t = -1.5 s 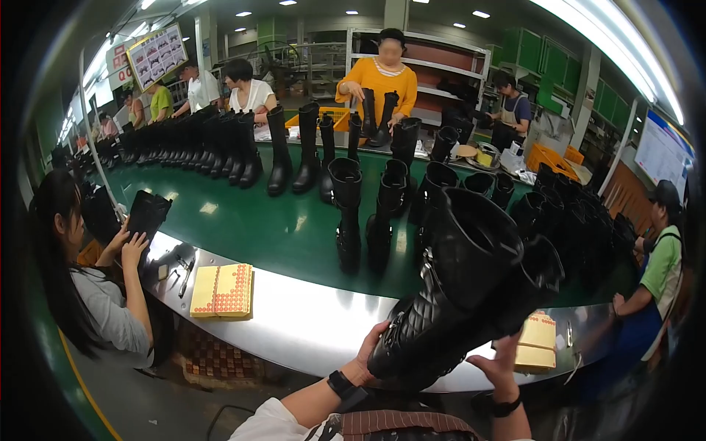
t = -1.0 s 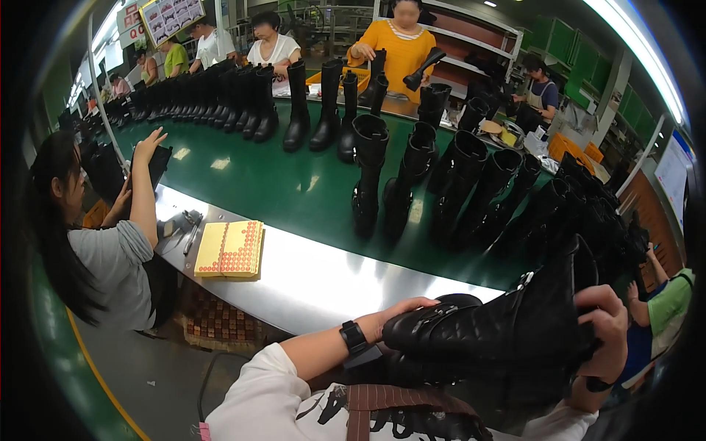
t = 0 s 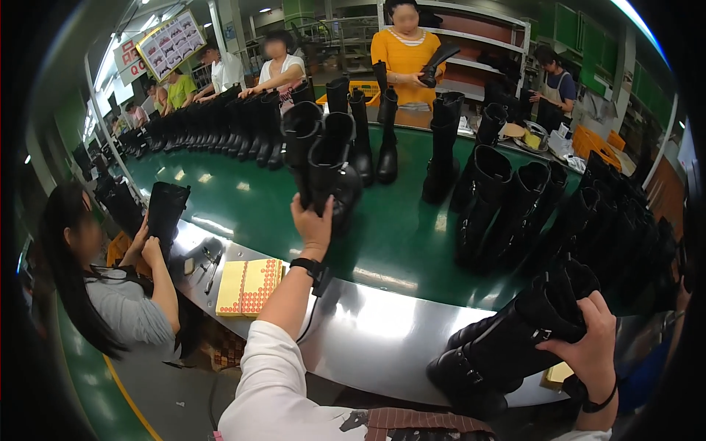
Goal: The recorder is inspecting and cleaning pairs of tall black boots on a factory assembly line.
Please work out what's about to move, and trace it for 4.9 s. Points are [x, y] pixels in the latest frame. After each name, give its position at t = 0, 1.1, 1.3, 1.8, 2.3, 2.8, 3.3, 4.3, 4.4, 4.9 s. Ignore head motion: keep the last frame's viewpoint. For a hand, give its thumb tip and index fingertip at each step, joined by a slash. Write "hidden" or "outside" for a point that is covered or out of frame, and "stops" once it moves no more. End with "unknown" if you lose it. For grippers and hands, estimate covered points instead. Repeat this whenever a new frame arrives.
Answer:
tall black quilted boot: [502, 353] [501, 349] [509, 347] [528, 345] [532, 356] [471, 278] [382, 143] [388, 145] stops
tall black quilted boot: [529, 303] [555, 292] [554, 290] [519, 289] [524, 298] [477, 233] [403, 146] [404, 172] stops
pair of black buckled boots: [322, 165] [275, 184] stops
tall black zippered boot: [387, 138] [387, 138] [387, 138] [387, 138] [394, 122] [334, 149] [310, 147] [355, 147] [384, 150] [407, 107]
left hand: [331, 201]/[317, 198] [345, 232]/[329, 229] [372, 226]/[357, 222] [391, 185]/[373, 165] [391, 188]/[372, 166] [360, 219]/[337, 201] [352, 228]/[329, 207] [346, 218]/[323, 200] [349, 198]/[350, 200] [371, 114]/[360, 108]
right hand: [540, 345]/[571, 314] [551, 337]/[572, 317] [558, 337]/[580, 321] [579, 336]/[598, 306] [590, 346]/[602, 322] [516, 236]/[535, 216] [407, 105]/[421, 102] [473, 213]/[475, 193] [534, 274]/[540, 260] [593, 370]/[593, 372]

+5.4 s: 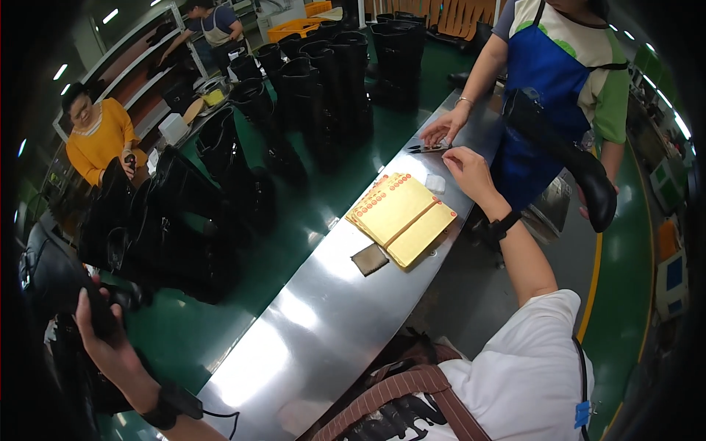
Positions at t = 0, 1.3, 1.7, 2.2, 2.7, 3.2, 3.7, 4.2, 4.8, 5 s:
tall black zippered boot: [61, 281] [136, 347] [148, 357] [146, 360] [139, 366] [136, 373] [147, 385] [143, 393] [144, 401] [144, 403]
small thread snips: [428, 148] [214, 341] [175, 334] [175, 332] [172, 336] [169, 340] [173, 332] [176, 338] [173, 345] [179, 339]
left hand: [79, 296]/[81, 279] [222, 364]/[159, 369] [227, 368]/[166, 366] [230, 369]/[167, 366] [230, 373]/[166, 370] [230, 374]/[168, 374] [227, 380]/[168, 374] [224, 383]/[166, 376] stops
right hand: [451, 160]/[451, 156] [230, 367]/[238, 354] [179, 353]/[199, 349] [184, 348]/[198, 346] [182, 351]/[193, 348] [179, 354]/[193, 352] [180, 351]/[201, 348] [182, 355]/[201, 350] [181, 358]/[199, 356] [178, 370]/[201, 363]

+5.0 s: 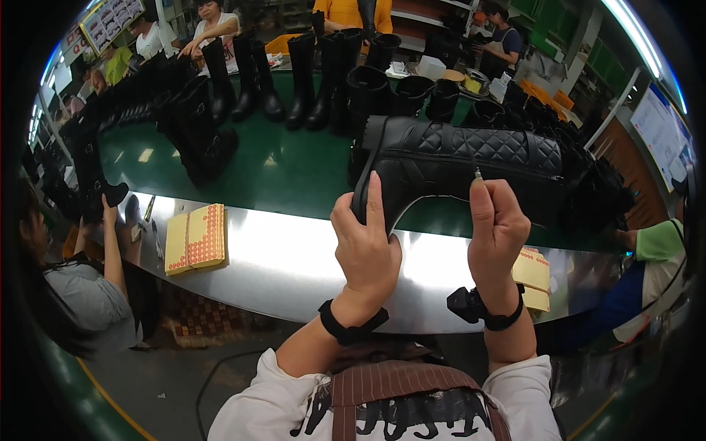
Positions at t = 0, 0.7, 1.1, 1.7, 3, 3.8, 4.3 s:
tall black quilted boot: [323, 83] [323, 83] [323, 83] [323, 83] [323, 83] [323, 83] [328, 56]
tall black quilted boot: [343, 79] [343, 79] [343, 79] [343, 79] [343, 79] [343, 79] [356, 59]
tall black zippered boot: [452, 163] [387, 106] [249, 71] [258, 95] [259, 82] [253, 79] [253, 79]
small thread snips: [479, 179] [542, 236] [523, 262] [530, 262] stops
left hand: [379, 234]/[374, 176] [341, 213]/[308, 166] [257, 125]/[234, 114] [266, 138]/[261, 135] [268, 122]/[268, 114] [334, 105]/[332, 93] [343, 104]/[334, 102]
right hand: [463, 186]/[468, 202] [540, 243]/[545, 251] [520, 265]/[525, 255] [462, 289]/[464, 287] [462, 285]/[461, 282] [458, 283]/[460, 280] [455, 285]/[459, 280]

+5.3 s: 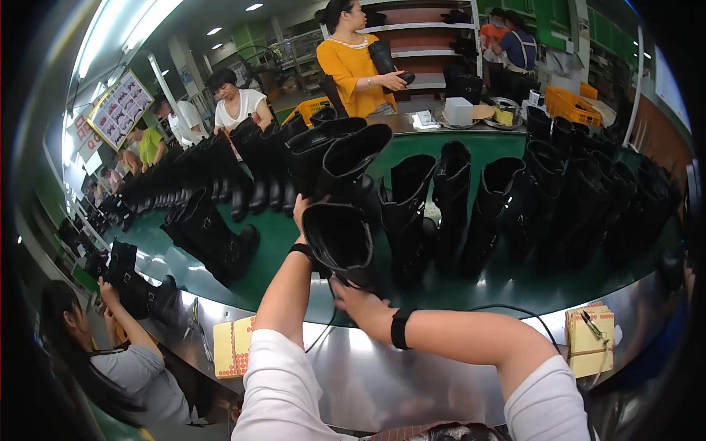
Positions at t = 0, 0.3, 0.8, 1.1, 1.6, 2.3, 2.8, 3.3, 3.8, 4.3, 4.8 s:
tall black quilted boot: [314, 165] [261, 159] [202, 196] [270, 283] [303, 334] [291, 339] [394, 339] [369, 312] [363, 368] [368, 371] [308, 365]
tall black quilted boot: [353, 165] [286, 182] [207, 240] [247, 374] [382, 353] [384, 347] [558, 321] [568, 327] [555, 367] [542, 369] [583, 366]
pair of tall black boots: [370, 237] [398, 228] [345, 235] stops
left hand: [328, 196]/[321, 196] [270, 180]/[267, 193] [208, 273]/[216, 276] [266, 414]/[273, 401] [376, 368]/[382, 389] [385, 378]/[396, 383] [436, 403]/[439, 391] [407, 398]/[392, 364] [410, 415]/[427, 391] [402, 418]/[430, 389] [400, 407]/[398, 377]
right hand: [369, 301]/[331, 297] [391, 275]/[358, 269] [357, 317]/[344, 307] outside/[394, 400] [435, 424]/[460, 377] [439, 415]/[474, 358] [527, 373]/[535, 359] [509, 403]/[524, 370] [517, 407]/[496, 391] [518, 409]/[489, 390] [497, 409]/[504, 369]

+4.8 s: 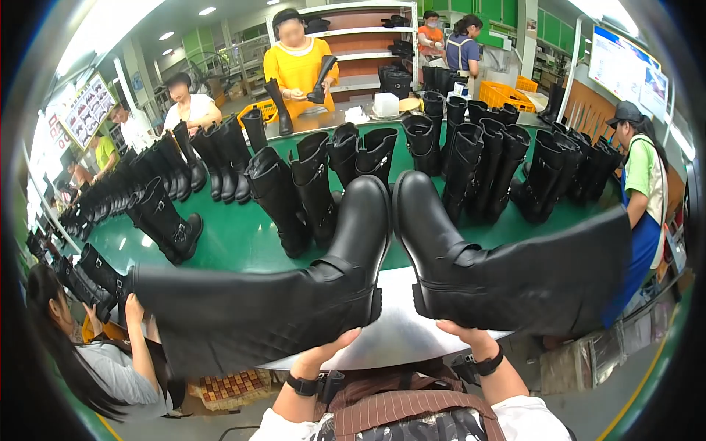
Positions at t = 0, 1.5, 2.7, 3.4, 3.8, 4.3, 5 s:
tall black quilted boot: [270, 303] [436, 228] [365, 199] [368, 196] [450, 258] [446, 293] [280, 30]
tall black quilted boot: [507, 276] [496, 289] [447, 194] [448, 188] [515, 283] [490, 331] [365, 27]
left hand: [353, 334]/[346, 306] [374, 280]/[378, 261] [333, 296]/[359, 276] [336, 296]/[371, 277] [362, 296]/[387, 289] [390, 307]/[407, 308] [302, 269]/[313, 268]
right hand: [439, 324]/[437, 290] [469, 271]/[446, 269] [489, 280]/[461, 269] [481, 289]/[452, 274] [489, 297]/[492, 253] [502, 255]/[455, 188] outside

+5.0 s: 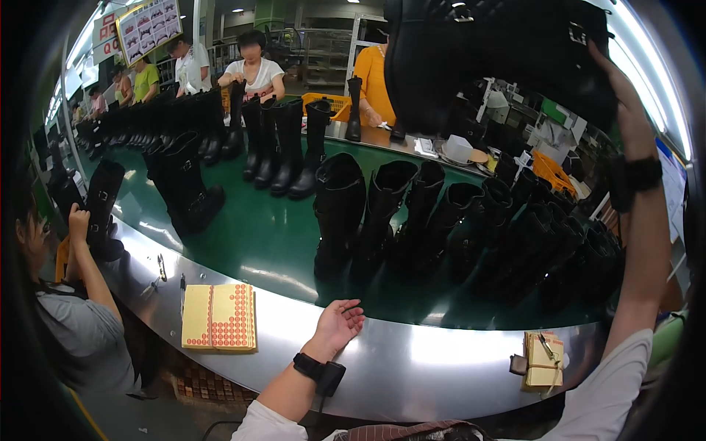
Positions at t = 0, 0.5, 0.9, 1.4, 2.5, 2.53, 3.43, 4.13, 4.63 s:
tall black quilted boot: [485, 50] [366, 128] [375, 208] stops
tall black quilted boot: [529, 88] [397, 128] [389, 132] [391, 139] [391, 139] [391, 139] [391, 139] [391, 139] hidden
pair of tall black boots: [359, 220] [359, 220] [359, 220] [359, 220] [483, 311] [485, 309] [479, 339] [500, 376] [515, 398]
left hand: [346, 300]/[358, 301] [350, 313]/[360, 313] [352, 314]/[360, 315] [360, 289]/[337, 270] [450, 379]/[470, 355] [449, 377]/[472, 358] [425, 378]/[436, 364] [410, 377]/[422, 374] [280, 244]/[287, 238]
right hand: [586, 46]/[573, 50] [401, 130]/[411, 124] [401, 125]/[397, 122] [488, 320]/[487, 311] [450, 363]/[466, 342] [455, 361]/[468, 343] unknown

